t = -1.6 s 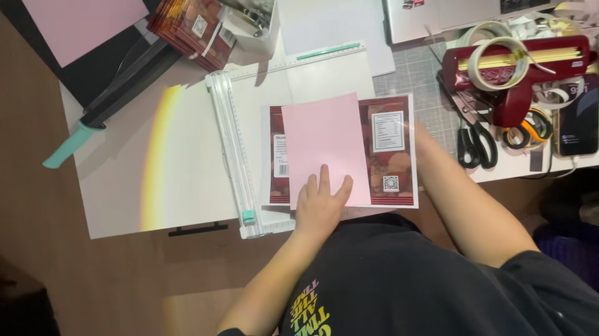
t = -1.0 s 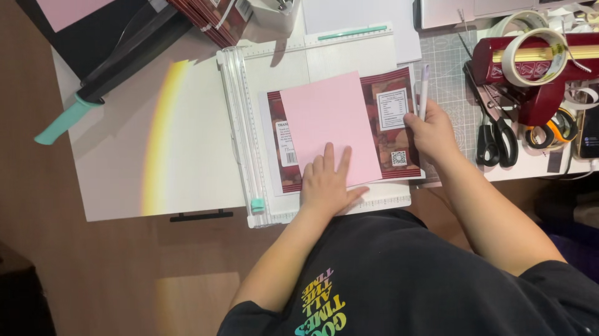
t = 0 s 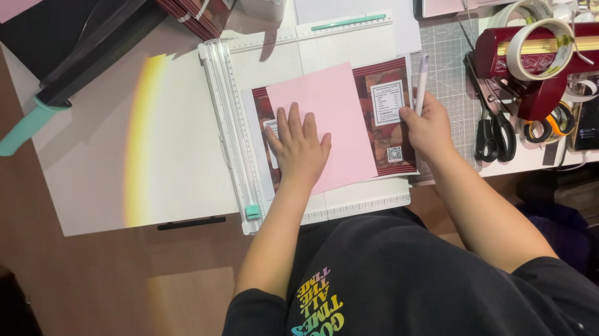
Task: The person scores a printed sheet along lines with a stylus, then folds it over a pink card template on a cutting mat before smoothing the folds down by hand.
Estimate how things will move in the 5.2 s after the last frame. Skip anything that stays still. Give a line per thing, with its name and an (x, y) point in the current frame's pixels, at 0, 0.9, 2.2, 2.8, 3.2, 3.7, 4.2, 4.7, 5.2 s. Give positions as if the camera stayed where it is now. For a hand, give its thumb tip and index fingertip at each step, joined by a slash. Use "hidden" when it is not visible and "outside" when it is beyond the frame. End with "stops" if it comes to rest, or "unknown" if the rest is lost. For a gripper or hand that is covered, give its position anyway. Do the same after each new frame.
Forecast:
dark red printed sheet: (381, 128) (371, 101) (372, 118) (381, 126) (378, 126) (376, 113) (378, 117) (380, 126) (380, 128)
white scoring stylus: (421, 87) (380, 115) (398, 104) (430, 93) (426, 93) (356, 128) (367, 125) (430, 118) (426, 117)
left hand: (326, 135)/(310, 117) (329, 135)/(310, 114) (313, 120)/(284, 92) (315, 120)/(284, 91) (314, 120)/(284, 92) (314, 129)/(281, 105) (325, 154)/(300, 125) (331, 152)/(300, 124) (331, 154)/(300, 125)
right hand: (402, 109)/(408, 91) (378, 108)/(377, 114) (368, 111)/(389, 95) (408, 88)/(422, 84) (400, 92)/(416, 87) (333, 145)/(346, 136) (341, 138)/(353, 130) (409, 114)/(422, 107) (408, 116)/(418, 110)

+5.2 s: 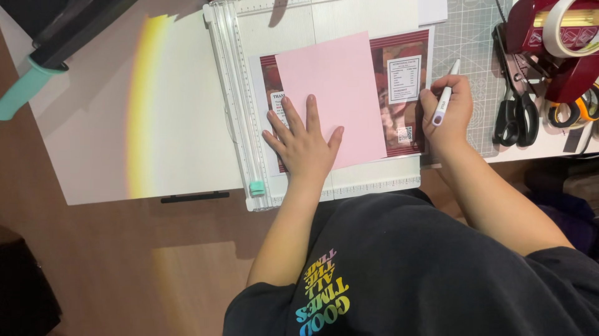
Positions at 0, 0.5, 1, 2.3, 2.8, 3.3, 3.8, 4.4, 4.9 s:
white scoring stylus: (446, 94) (450, 91) (447, 90) (353, 116) (352, 116) (351, 116) (352, 115) (380, 107) (451, 113)
left hand: (341, 130)/(309, 98) (341, 130)/(310, 97) (341, 130)/(310, 97) (335, 128)/(310, 96) (311, 88)/(273, 64) (321, 103)/(280, 80) (327, 158)/(291, 135) (336, 120)/(311, 89) (338, 116)/(311, 87)
right hand: (425, 92)/(437, 86) (431, 85)/(442, 81) (428, 81)/(439, 79) (337, 128)/(339, 113) (339, 127)/(339, 116) (337, 125)/(340, 115) (338, 127)/(341, 116) (366, 112)/(370, 96) (428, 107)/(444, 105)

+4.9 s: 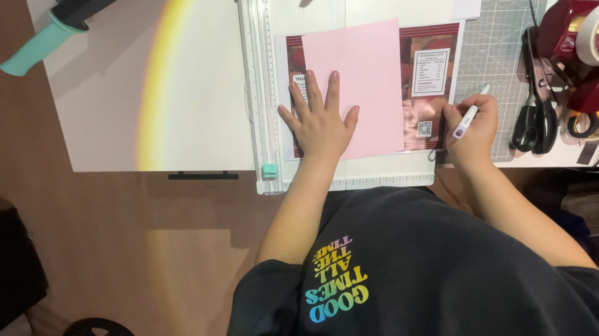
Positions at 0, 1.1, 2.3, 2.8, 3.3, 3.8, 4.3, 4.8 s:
dark red printed sheet: (419, 96) (419, 99) (418, 98) (424, 96) (425, 95) (424, 88) (432, 84) (434, 82)
white scoring stylus: (471, 113) (466, 115) (477, 82) (373, 89) (372, 92) (376, 92) (391, 98) (402, 95)
left hand: (356, 106)/(333, 73) (354, 109)/(332, 74) (358, 108)/(323, 68) (356, 108)/(324, 67) (341, 150)/(307, 117) (338, 106)/(319, 72) (332, 103)/(316, 68) (340, 106)/(332, 72)
right hand: (448, 106)/(465, 104) (444, 105)/(460, 109) (456, 74)/(472, 73) (355, 106)/(363, 108) (353, 102)/(363, 93) (356, 101)/(366, 91) (375, 99)/(387, 94) (382, 99)/(394, 95)

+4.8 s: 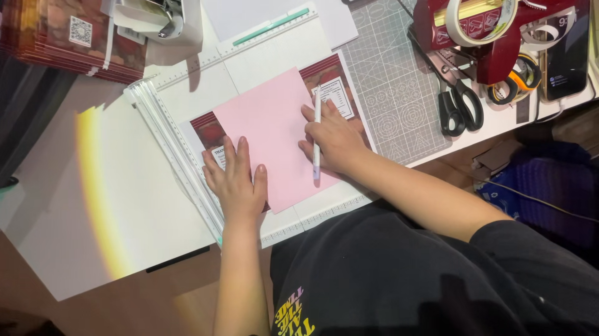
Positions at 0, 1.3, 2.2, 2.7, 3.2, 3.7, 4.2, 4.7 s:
left hand: (261, 166)/(242, 139) (297, 112)/(292, 84) (298, 111)/(292, 84) (298, 109)/(294, 83) (299, 109)/(299, 82) (298, 108)/(293, 80) stops

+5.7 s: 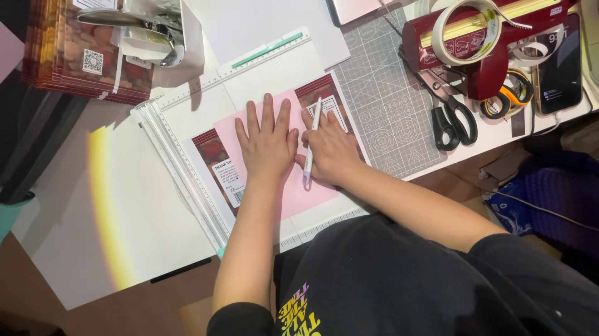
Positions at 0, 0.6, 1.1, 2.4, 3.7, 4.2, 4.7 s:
dark red printed sheet: (331, 121) (332, 121) (330, 120) (330, 142) stops
white scoring stylus: (313, 142) (311, 141) (310, 142) (370, 152) (360, 194) (360, 199) (356, 199)
right hand: (294, 157)/(307, 140) (293, 157)/(305, 140) (290, 163)/(304, 143) (341, 159)/(359, 147) (340, 200)/(349, 195) (340, 203)/(348, 196) (336, 203)/(345, 195)

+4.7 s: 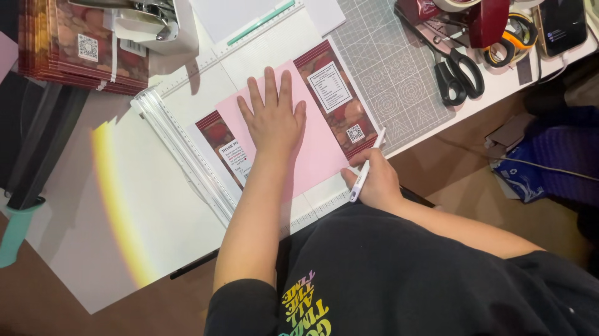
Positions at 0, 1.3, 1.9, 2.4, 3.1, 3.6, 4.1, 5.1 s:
white scoring stylus: (367, 165) (363, 161) (361, 159) (370, 160) (328, 72) (324, 79) (340, 107) (355, 109)
left hand: (302, 103)/(286, 74) (302, 104)/(286, 75) (302, 103)/(286, 74) (313, 111)/(287, 75) (312, 110)/(283, 74) (316, 117)/(285, 76) (328, 138)/(284, 77) (327, 141)/(283, 79)
right hand: (347, 172)/(355, 162) (343, 162)/(355, 161) (345, 162)/(355, 159) (347, 162)/(360, 159) (311, 67)/(307, 60) (309, 68)/(306, 65) (322, 99)/(318, 96) (336, 105)/(331, 95)

